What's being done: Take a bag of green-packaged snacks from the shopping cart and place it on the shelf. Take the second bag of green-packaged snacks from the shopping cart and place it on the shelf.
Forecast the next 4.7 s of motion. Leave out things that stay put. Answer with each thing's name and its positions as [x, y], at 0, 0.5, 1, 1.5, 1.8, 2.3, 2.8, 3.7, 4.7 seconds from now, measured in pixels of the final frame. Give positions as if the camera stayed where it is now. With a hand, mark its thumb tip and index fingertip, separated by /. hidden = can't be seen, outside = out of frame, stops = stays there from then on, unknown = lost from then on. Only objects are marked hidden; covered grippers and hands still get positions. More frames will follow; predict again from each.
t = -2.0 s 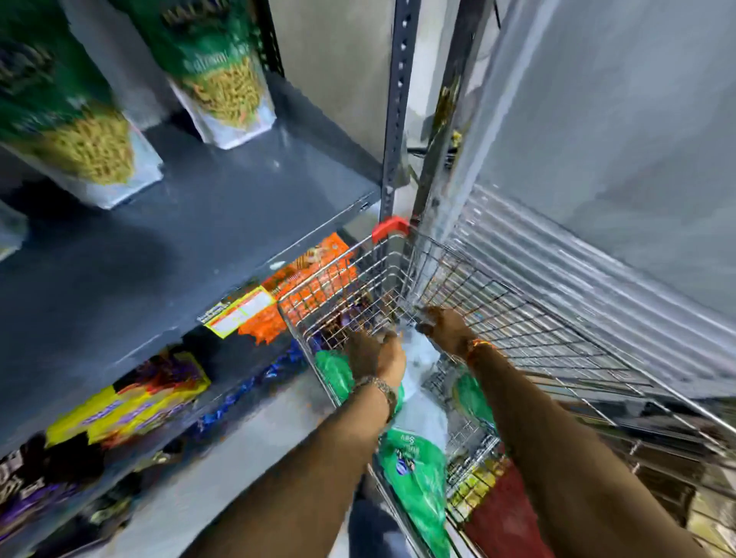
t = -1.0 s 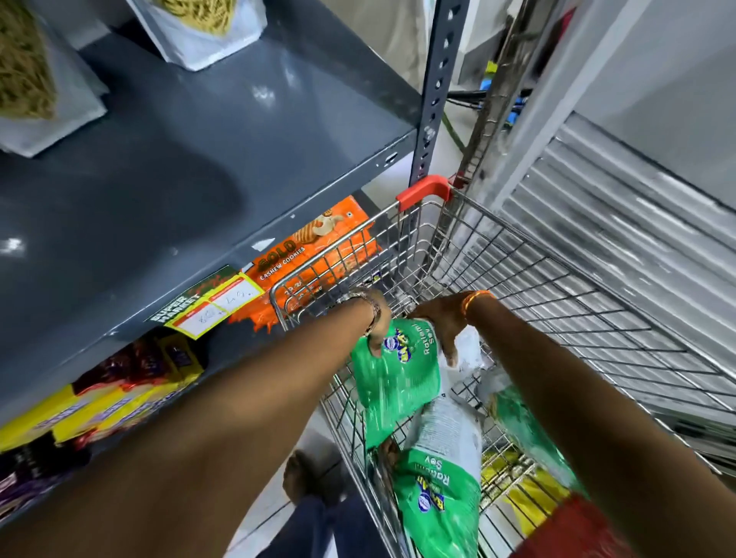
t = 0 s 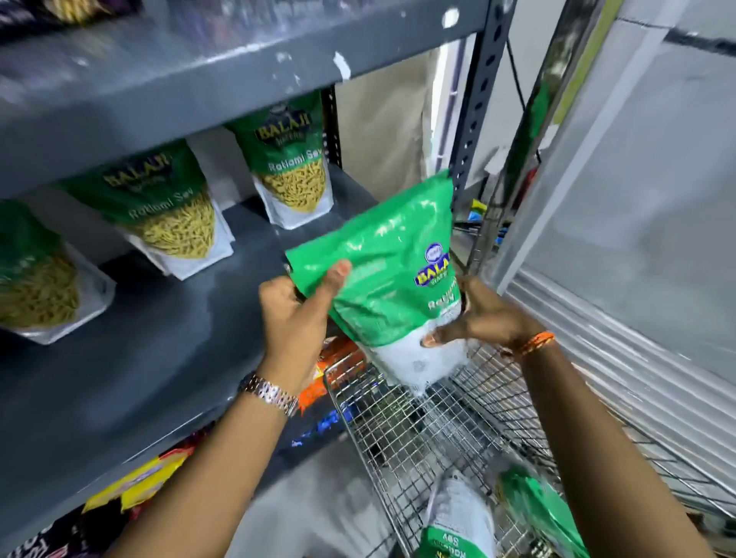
green Balaji Ratlami Sev bag: [391, 282] [341, 193] [330, 191] [341, 199] [332, 215] [329, 206] [324, 200] [336, 191] [336, 191]
left hand: [347, 262]/[346, 255] [302, 147]/[302, 141] [292, 209]/[268, 210] [289, 232]/[301, 225] [277, 226]/[310, 215] [339, 277]/[320, 269] [284, 252]/[284, 239] [358, 311]/[344, 293] [515, 465]/[525, 458]
right hand: [425, 339]/[410, 294] [360, 254]/[355, 217] [362, 228]/[362, 201] [390, 234]/[364, 231] [395, 220]/[365, 228] [363, 177]/[332, 190] [401, 199]/[365, 210] [513, 325]/[468, 319] [555, 535]/[564, 527]

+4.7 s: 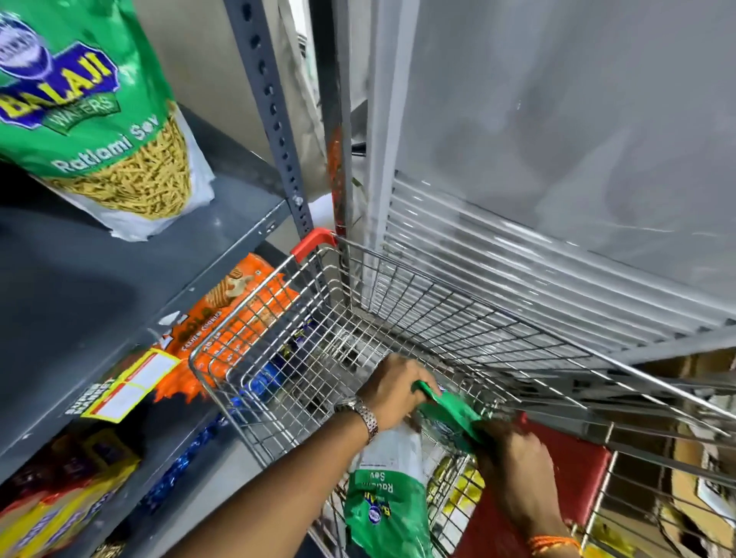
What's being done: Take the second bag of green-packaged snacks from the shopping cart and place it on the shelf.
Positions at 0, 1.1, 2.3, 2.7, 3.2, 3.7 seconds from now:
green Balaji Ratlami Sev bag: [451, 420] hidden outside outside outside outside
left hand: [421, 391]/[431, 380] outside outside outside outside outside
right hand: [464, 445]/[471, 435] outside [65, 279]/[7, 227] [57, 350]/outside outside outside

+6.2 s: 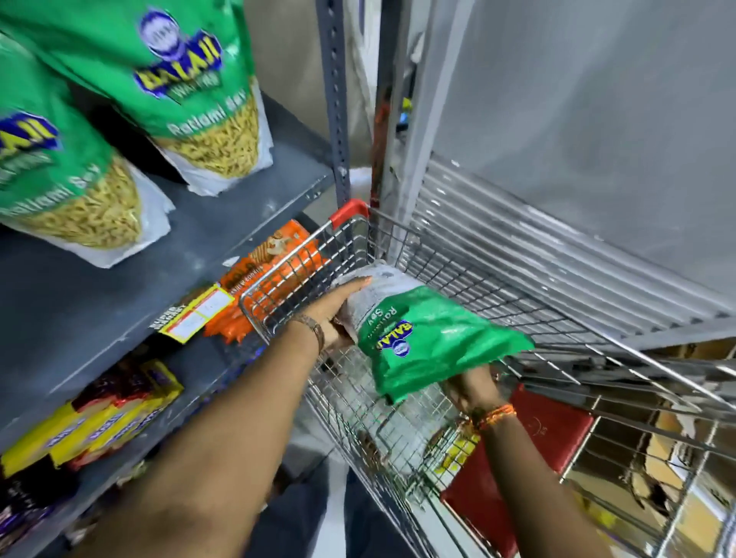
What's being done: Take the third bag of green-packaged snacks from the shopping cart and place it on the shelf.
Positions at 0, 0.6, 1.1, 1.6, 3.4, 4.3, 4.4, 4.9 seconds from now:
green Balaji Ratlami Sev bag: [57, 167] [57, 167] [57, 167] [57, 167] [57, 167] [57, 167] [57, 167] [47, 147]
green Balaji Ratlami Sev bag: [420, 331] [414, 245] [70, 268] outside outside outside outside outside
left hand: [379, 284]/[377, 301] [283, 249]/[301, 272] [23, 352]/[63, 357] outside outside outside outside outside

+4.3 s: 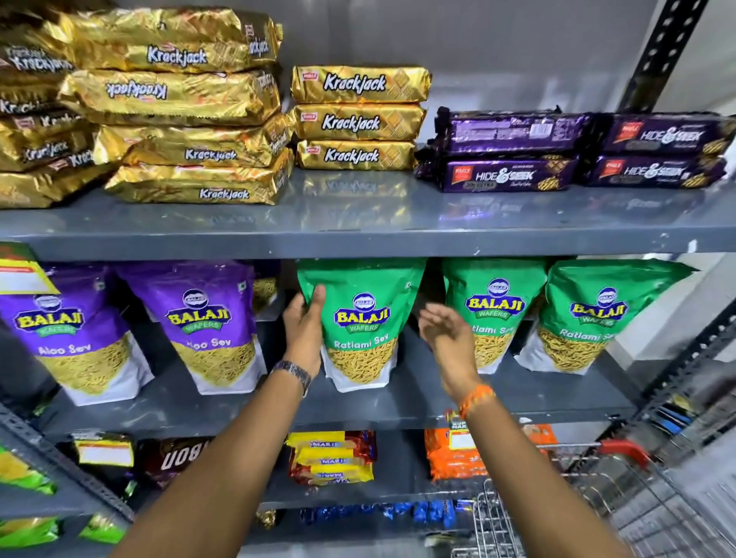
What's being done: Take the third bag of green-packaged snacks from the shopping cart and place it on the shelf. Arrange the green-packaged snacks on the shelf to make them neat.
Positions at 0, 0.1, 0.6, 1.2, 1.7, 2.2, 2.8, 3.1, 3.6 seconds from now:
green Balaji Ratlami Sev bag: [492, 311] [492, 311] [491, 304] [468, 310] [470, 312] [467, 311] [461, 309] stops
green Balaji Ratlami Sev bag: [360, 322] [361, 318] [358, 312] [340, 314] [338, 314] [337, 316] [333, 317] stops
left hand: [327, 293]/[328, 290] [342, 316]/[332, 302] [370, 381]/[342, 336] [352, 382]/[326, 341] [350, 384]/[326, 343] [351, 386]/[325, 345] [355, 386]/[331, 350] [353, 384]/[327, 350] [345, 385]/[326, 349]
right hand: [429, 336]/[432, 314] [455, 359]/[479, 337] [474, 357]/[497, 326] [458, 359]/[471, 327] [459, 359]/[470, 326] [463, 359]/[478, 327] [526, 345]/[615, 348] [534, 348]/[618, 338] [520, 355]/[574, 349]

